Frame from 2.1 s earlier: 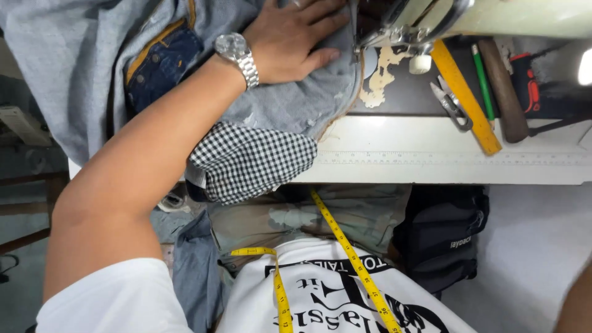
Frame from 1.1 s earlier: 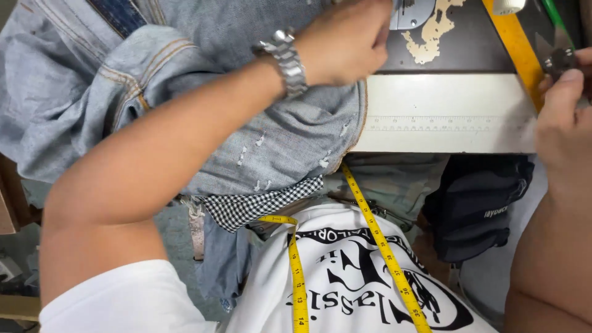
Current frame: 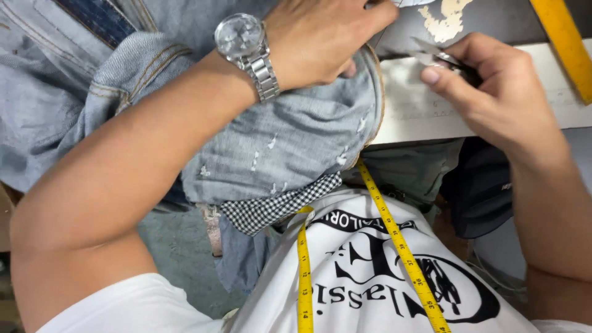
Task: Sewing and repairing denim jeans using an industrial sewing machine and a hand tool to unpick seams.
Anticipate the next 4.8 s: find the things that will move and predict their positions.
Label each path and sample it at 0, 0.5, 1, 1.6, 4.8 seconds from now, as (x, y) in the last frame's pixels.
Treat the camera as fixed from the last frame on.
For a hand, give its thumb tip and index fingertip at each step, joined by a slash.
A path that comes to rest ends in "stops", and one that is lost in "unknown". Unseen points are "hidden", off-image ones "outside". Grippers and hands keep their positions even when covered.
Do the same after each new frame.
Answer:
inside-out denim jeans: (176, 69) (179, 66) (196, 82) (188, 87) (304, 145)
metal thread snips: (447, 61) (431, 74) (379, 90) (386, 87) (479, 163)
left hand: (351, 57)/(369, 27) (361, 54)/(356, 53) (369, 69)/(351, 80) (372, 73)/(354, 81) unknown
right hand: (424, 69)/(435, 73) (423, 81)/(412, 106) (384, 100)/(386, 126) (388, 96)/(392, 127) (458, 169)/(450, 160)

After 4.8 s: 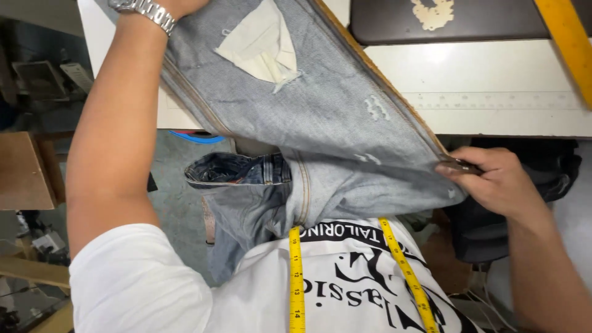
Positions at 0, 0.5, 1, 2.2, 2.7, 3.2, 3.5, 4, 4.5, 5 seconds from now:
inside-out denim jeans: (291, 134) (317, 115) (277, 136) hidden (280, 134) (297, 133) (319, 177) (276, 164) (268, 179) (259, 184)
metal thread snips: (461, 166) (479, 149) (483, 135) (477, 142) (467, 156) (457, 169) (500, 192) (436, 184) (377, 177) (362, 176)
right hand: (445, 175)/(437, 165) (454, 149)/(459, 136) (463, 149)/(459, 126) (455, 138)/(466, 135) (440, 133)/(436, 118) (442, 158)/(435, 152) (477, 182)/(458, 173) (449, 164)/(437, 146) (359, 167)/(356, 165) (341, 166)/(347, 169)

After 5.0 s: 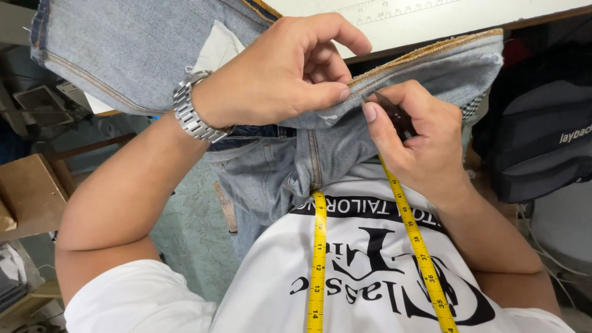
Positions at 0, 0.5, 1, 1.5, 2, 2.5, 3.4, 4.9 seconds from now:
inside-out denim jeans: (278, 143) (286, 141) (287, 144) (292, 148) (289, 148) (292, 147) (296, 147) (300, 149)
metal thread snips: (394, 113) (392, 113) (391, 111) (395, 114) (389, 116) (399, 116) (399, 117) (405, 120)
left hand: (348, 93)/(365, 58) (351, 92)/(372, 44) (357, 89)/(376, 42) (359, 88)/(375, 31) (357, 91)/(372, 40) (368, 86)/(377, 32) (370, 89)/(383, 25) (374, 94)/(388, 22)
right hand: (368, 106)/(375, 110) (369, 105)/(375, 112) (370, 102)/(375, 107) (370, 104)/(378, 111) (367, 104)/(376, 112) (378, 106)/(383, 109) (378, 105)/(384, 109) (386, 108)/(389, 108)

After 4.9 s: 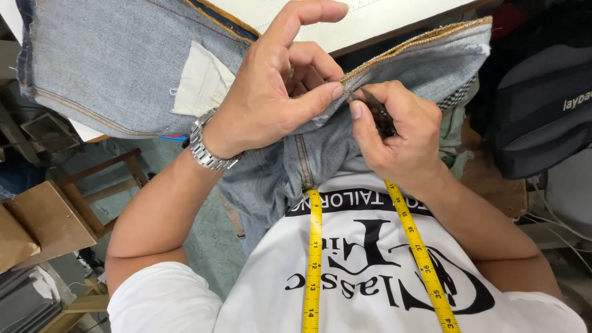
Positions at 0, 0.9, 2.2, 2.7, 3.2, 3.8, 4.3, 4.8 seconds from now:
inside-out denim jeans: (273, 155) (275, 154) (274, 158) (249, 92) (269, 111) (266, 113) (268, 116) (272, 116)
metal thread snips: (377, 113) (373, 113) (361, 109) (389, 125) (418, 143) (381, 139) (381, 139) (385, 142)
left hand: (340, 91)/(341, 17) (338, 91)/(343, 19) (343, 93)/(333, 24) (366, 160)/(346, 141) (360, 125)/(363, 129) (350, 133)/(325, 168) (350, 133)/(322, 167) (352, 135)/(328, 168)
right hand: (357, 104)/(361, 102) (352, 103)/(359, 104) (351, 103)/(362, 112) (403, 90)/(393, 88) (400, 141)/(404, 116) (365, 132)/(370, 115) stops

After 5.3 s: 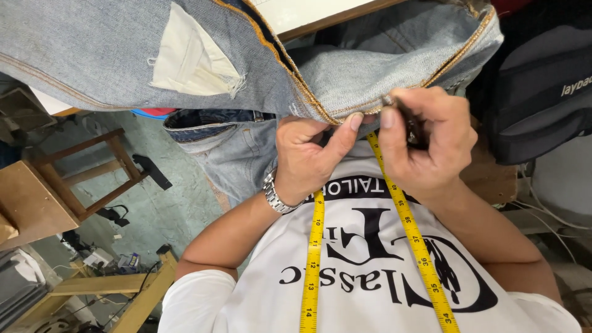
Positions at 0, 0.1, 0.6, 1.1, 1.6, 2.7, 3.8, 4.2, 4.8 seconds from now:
inside-out denim jeans: (264, 94) (264, 95) (263, 96) (264, 98) (264, 101) (251, 76) (229, 77) (237, 71) (233, 60)
metal thread snips: (410, 120) (394, 131) (401, 125) (392, 128) (382, 126) (492, 3) (431, 7) (440, 12) (450, 26)
left hand: (357, 120)/(329, 155) (355, 120)/(318, 161) (357, 120)/(317, 159) (356, 121)/(332, 155) (355, 125)/(333, 157) outside (365, 50)/(325, 90) (371, 56)/(349, 78) (368, 52)/(369, 46)
right hand: (389, 111)/(400, 95) (370, 122)/(379, 104) (380, 117)/(393, 100) (370, 118)/(378, 101) (365, 119)/(375, 103) (442, 17)/(488, 40) (393, 29)/(421, 43) (395, 25)/(390, 15) (396, 55)/(407, 22)

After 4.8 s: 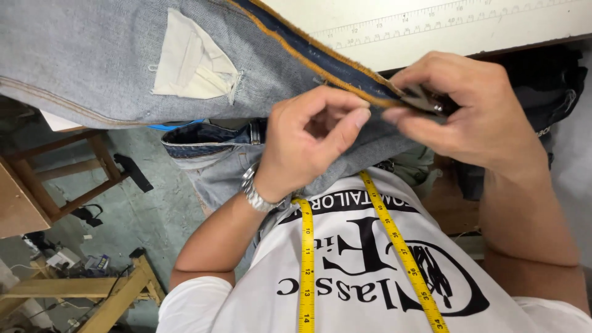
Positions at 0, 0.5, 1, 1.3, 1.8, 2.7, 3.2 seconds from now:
inside-out denim jeans: (254, 106) (279, 128) (275, 139) (275, 140) (277, 141) (281, 143) (282, 144)
metal thread snips: (426, 100) (413, 109) (400, 119) stops
left hand: (365, 117)/(366, 110) (377, 81)/(360, 97) (374, 85)/(364, 100) stops
right hand: (384, 114)/(395, 92) (462, 94)/(439, 75) (380, 109)/(388, 113) (381, 108)/(388, 116) (381, 110)/(385, 115) (377, 108)/(381, 110) (379, 108)/(382, 110)

